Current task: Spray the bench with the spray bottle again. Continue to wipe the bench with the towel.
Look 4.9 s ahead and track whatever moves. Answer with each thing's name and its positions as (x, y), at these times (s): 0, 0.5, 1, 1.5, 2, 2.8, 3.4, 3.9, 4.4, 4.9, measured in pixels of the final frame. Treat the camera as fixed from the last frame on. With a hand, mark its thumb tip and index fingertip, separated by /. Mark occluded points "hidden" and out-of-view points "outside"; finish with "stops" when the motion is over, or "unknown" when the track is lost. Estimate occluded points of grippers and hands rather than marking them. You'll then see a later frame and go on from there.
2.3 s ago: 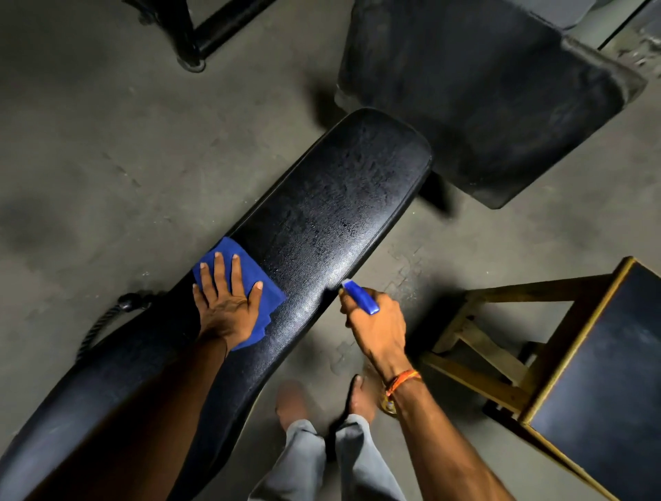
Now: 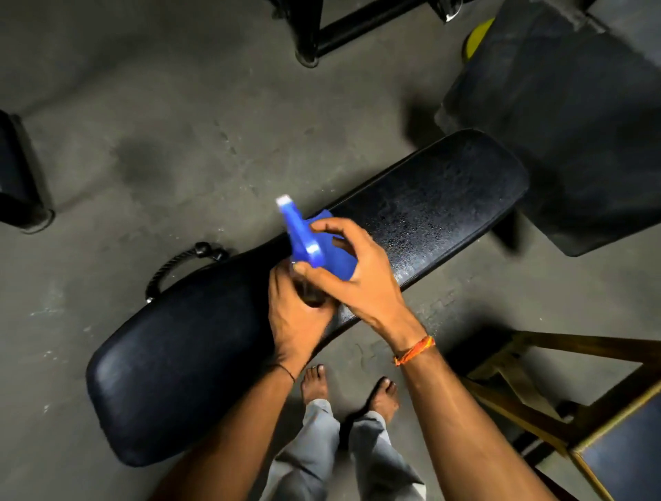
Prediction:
clear spray bottle with blue trigger head: (309, 267) (228, 282) (228, 284) stops
blue towel: (336, 254) (324, 257) (338, 263) (351, 265) (356, 266) (367, 232) (389, 215) (415, 230) (421, 244) (421, 235)
left hand: (318, 321)/(298, 308) (274, 296)/(220, 271) (276, 312)/(226, 299) (316, 340)/(305, 311) (312, 262)/(297, 239) (311, 261)/(297, 237) (312, 262)/(299, 239) (354, 241)/(341, 214) stops
right hand: (297, 267)/(314, 233) (339, 287)/(323, 266) (349, 307)/(337, 279) (366, 302)/(353, 281) (340, 268)/(341, 241) (344, 225)/(350, 201) (366, 206)/(371, 185) (392, 223)/(392, 199) (403, 240)/(407, 214) (400, 230)/(401, 204)

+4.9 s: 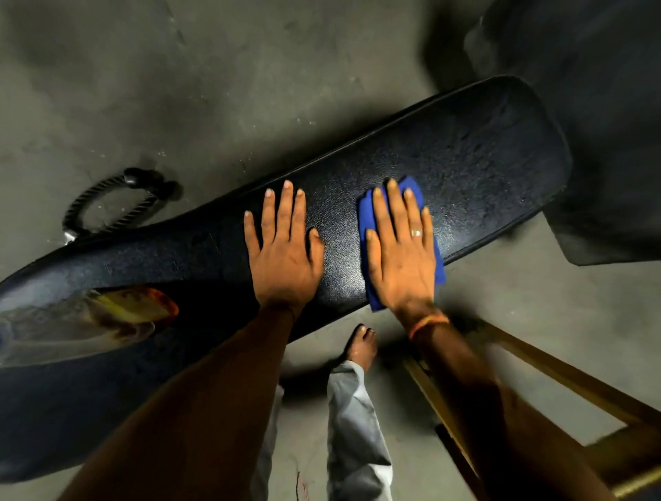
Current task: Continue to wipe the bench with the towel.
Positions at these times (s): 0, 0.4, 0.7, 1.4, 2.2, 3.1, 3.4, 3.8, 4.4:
blue towel: (401, 244) (381, 172) (421, 224) (450, 165) (490, 152) (507, 155) (519, 146) (521, 126) (540, 133)
left hand: (309, 232)/(293, 192) (307, 232)/(293, 193) (335, 206)/(310, 173) (363, 181)/(340, 147) stops
right hand: (373, 231)/(383, 190) (350, 156)/(353, 121) (391, 209)/(395, 171) (425, 145)/(435, 109) (467, 131)/(483, 97) (483, 132)/(494, 99) (499, 122)/(516, 89) (501, 96)/(514, 67) (540, 97)/(553, 80)

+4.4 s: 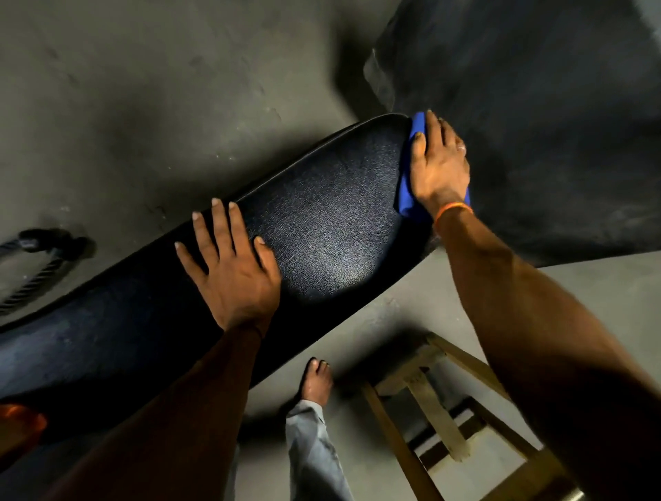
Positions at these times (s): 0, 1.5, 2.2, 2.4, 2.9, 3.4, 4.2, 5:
blue towel: (429, 168) (365, 221) (364, 234) (362, 182) (354, 186) (307, 226) (273, 294) (233, 255)
left hand: (253, 242)/(223, 207) (335, 213)/(324, 176) (374, 221)/(366, 182) (376, 167)/(351, 132) (365, 169)/(341, 133) (317, 214)/(299, 174) (290, 280)/(261, 240) (242, 237)/(206, 205)
right hand: (419, 137)/(432, 117) (402, 166)/(404, 128) (402, 165)/(403, 128) (401, 165)/(402, 129) (401, 166)/(402, 132) (382, 187)/(396, 151) (355, 212)/(364, 171) (330, 232)/(341, 190)

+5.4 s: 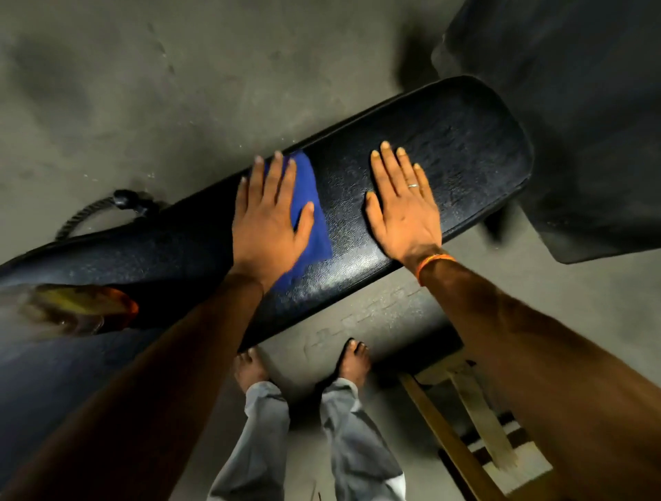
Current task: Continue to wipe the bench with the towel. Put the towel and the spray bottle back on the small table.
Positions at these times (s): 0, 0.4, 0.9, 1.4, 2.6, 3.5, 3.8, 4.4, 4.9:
clear spray bottle with blue trigger head: (41, 311) (41, 311) (41, 311) (41, 311) (41, 311) (72, 287) (69, 304) (320, 472) outside
blue towel: (288, 220) (271, 269) (236, 267) (227, 270) (193, 266) (182, 283) (181, 325) outside outside
left hand: (304, 205)/(285, 166) (291, 261)/(284, 214) (255, 256)/(235, 213) (240, 260)/(211, 218) (201, 259)/(162, 232) (85, 312)/outside (73, 355)/(24, 314) outside/(292, 480) outside
right hand: (371, 194)/(379, 154) (336, 213)/(348, 171) (330, 218)/(336, 176) (306, 218)/(332, 178) (287, 228)/(300, 184) (175, 312)/(196, 286) (185, 346)/(192, 323) outside outside

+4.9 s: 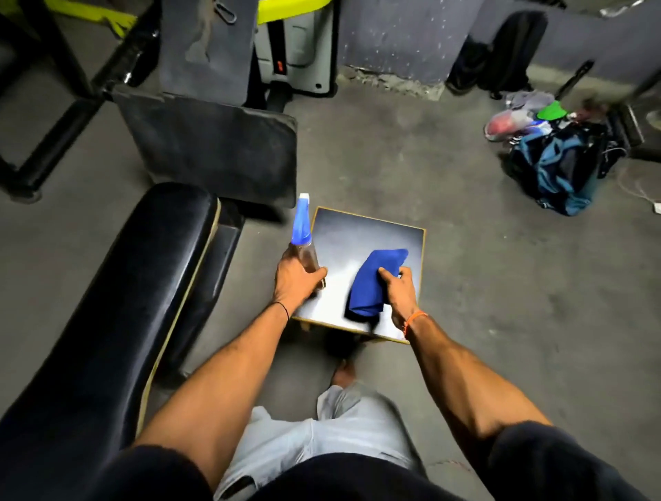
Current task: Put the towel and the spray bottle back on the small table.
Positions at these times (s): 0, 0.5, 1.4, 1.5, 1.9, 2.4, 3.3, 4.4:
clear spray bottle with blue trigger head: (305, 251) (336, 230) stops
blue towel: (374, 282) (385, 274) (397, 257) (392, 259) (387, 264) (393, 264) (388, 261) (370, 259)
left hand: (325, 272)/(305, 260) (343, 252)/(332, 233) (369, 271)/(371, 273) (381, 248)/(380, 253) (384, 243)/(389, 250) (382, 236)/(385, 238) (383, 247)/(386, 242) (364, 242)/(382, 255)
right hand: (380, 271)/(387, 272) (391, 268)/(396, 268) (401, 254)/(405, 243) (397, 261)/(397, 249) (391, 264)/(404, 257) (418, 263)/(417, 261) (419, 252)/(417, 248) (375, 272)/(372, 260)

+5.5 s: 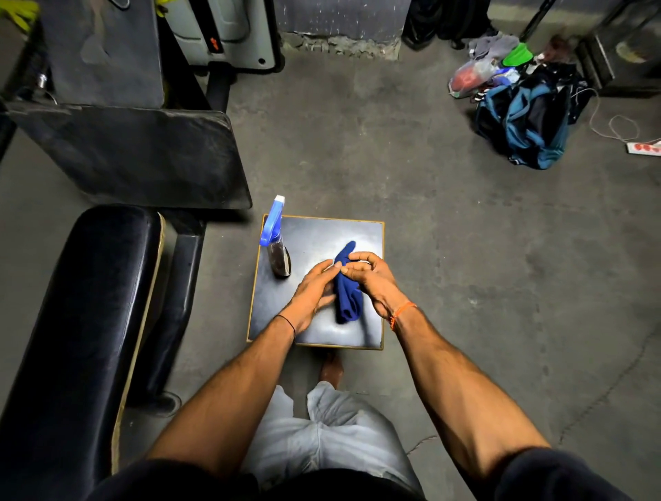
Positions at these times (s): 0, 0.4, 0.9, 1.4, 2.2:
blue towel: (348, 283) (340, 278) (338, 268) (339, 276) (333, 270)
left hand: (340, 266)/(338, 262) (323, 266)/(329, 260) (324, 253)/(343, 254) (333, 268)/(336, 251) (317, 332)/(315, 306)
right hand: (341, 273)/(347, 261) (352, 275)/(350, 260) (336, 269)/(336, 247) (358, 253)/(349, 249) (356, 268)/(357, 250)

